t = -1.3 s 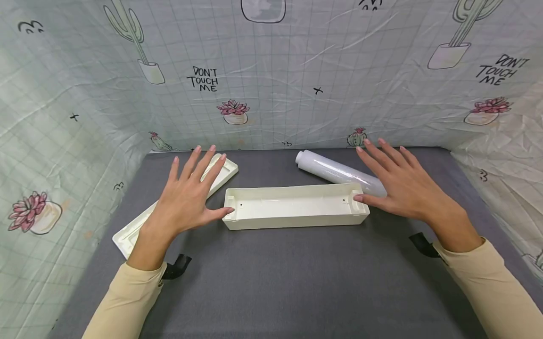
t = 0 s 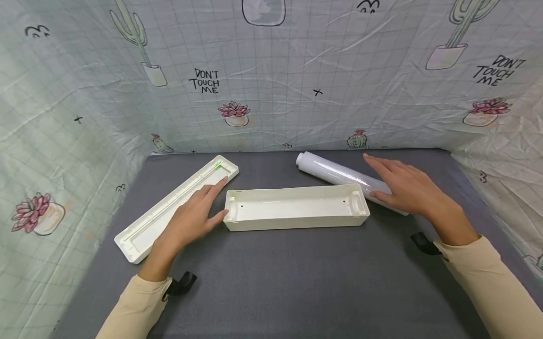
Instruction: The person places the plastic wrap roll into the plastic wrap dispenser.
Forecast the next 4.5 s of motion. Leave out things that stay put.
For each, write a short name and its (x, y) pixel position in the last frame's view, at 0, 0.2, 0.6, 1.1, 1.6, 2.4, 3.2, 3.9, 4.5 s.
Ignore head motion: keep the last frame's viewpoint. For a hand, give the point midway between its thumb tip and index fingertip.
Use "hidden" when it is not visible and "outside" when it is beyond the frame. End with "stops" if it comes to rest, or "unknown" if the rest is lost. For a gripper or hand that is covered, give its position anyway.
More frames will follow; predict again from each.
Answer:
plastic wrap roll: (350, 182) (350, 182) (350, 182) (350, 182) (353, 177) (357, 173) (359, 171) (361, 173) (366, 167)
right hand: (368, 177) (367, 178) (365, 180) (362, 182) (359, 177) (356, 172) (351, 169) (354, 170) (359, 165)

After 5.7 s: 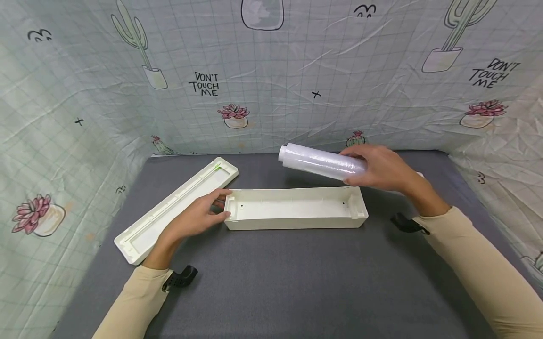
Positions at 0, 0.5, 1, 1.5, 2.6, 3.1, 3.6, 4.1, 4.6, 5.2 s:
plastic wrap roll: (349, 168) (339, 174) (326, 178) (316, 184) (301, 194) (296, 198) (295, 201) stops
right hand: (342, 168) (333, 174) (318, 180) (309, 186) (294, 195) (288, 199) (287, 202) (287, 206) (294, 204) (331, 187)

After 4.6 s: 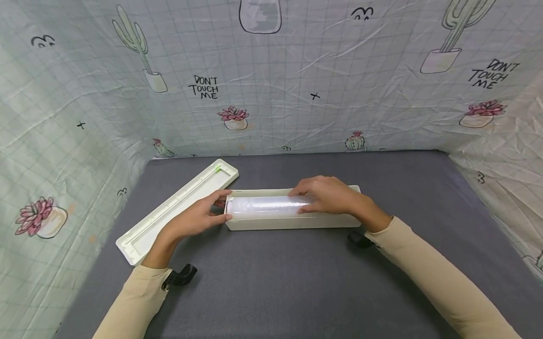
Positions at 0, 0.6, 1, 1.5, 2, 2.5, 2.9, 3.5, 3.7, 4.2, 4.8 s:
left hand: (230, 204) (230, 204) (230, 203) (229, 204) (230, 204) (230, 204) (214, 197) (192, 190) (186, 190) (175, 194) (173, 200)
right hand: (293, 205) (330, 187) (346, 184) (352, 190) stops

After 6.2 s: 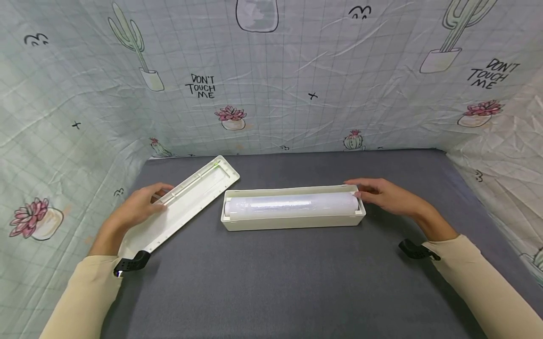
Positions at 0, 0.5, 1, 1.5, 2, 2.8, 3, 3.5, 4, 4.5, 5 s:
white dispenser lid with green label: (177, 207) (177, 207) (180, 206) (187, 201) (199, 191) (219, 163) (224, 162) (240, 153) (251, 152) (265, 151) (278, 145)
left hand: (167, 199) (165, 198) (168, 195) (174, 188) (185, 177) (210, 153) (215, 151) (230, 144) (241, 143) (243, 142) (215, 134)
right hand: (350, 189) (350, 191) (349, 192) (349, 192) (353, 187) (330, 161) (325, 157) (315, 143) (317, 139) (331, 136) (347, 133)

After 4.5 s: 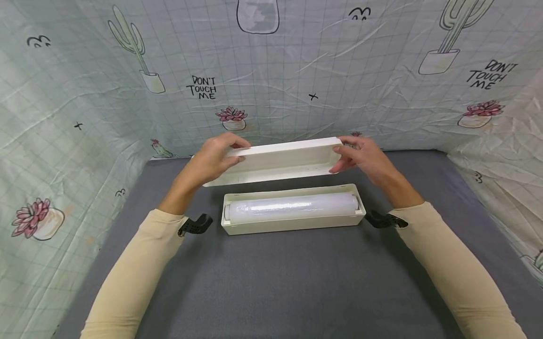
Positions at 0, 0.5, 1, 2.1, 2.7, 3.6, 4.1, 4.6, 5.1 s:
white dispenser lid with green label: (269, 162) (282, 155) (285, 153) (287, 155) (290, 159) (292, 172) (294, 185) (293, 195) (294, 201)
left hand: (244, 153) (213, 147) (210, 151) (217, 160) (220, 162) (230, 178) (233, 190) (233, 198) (233, 206)
right hand: (334, 142) (350, 139) (355, 139) (354, 147) (356, 149) (346, 166) (348, 180) (346, 190) (345, 199)

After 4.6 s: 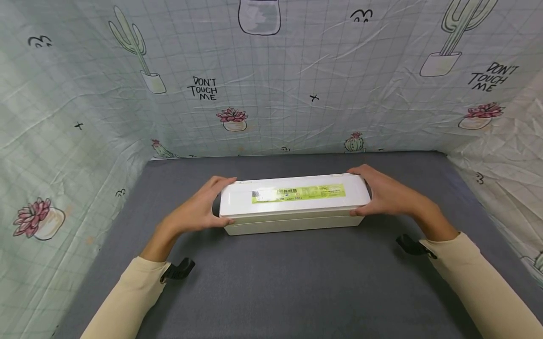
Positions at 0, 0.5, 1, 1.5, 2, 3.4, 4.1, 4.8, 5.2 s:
left hand: (233, 199) (234, 207) (233, 209) (234, 208) (234, 207) (244, 206) (244, 206) (250, 202) (254, 202)
right hand: (348, 192) (347, 200) (346, 201) (347, 200) (347, 199) (338, 201) (334, 200) (332, 199) (330, 197)

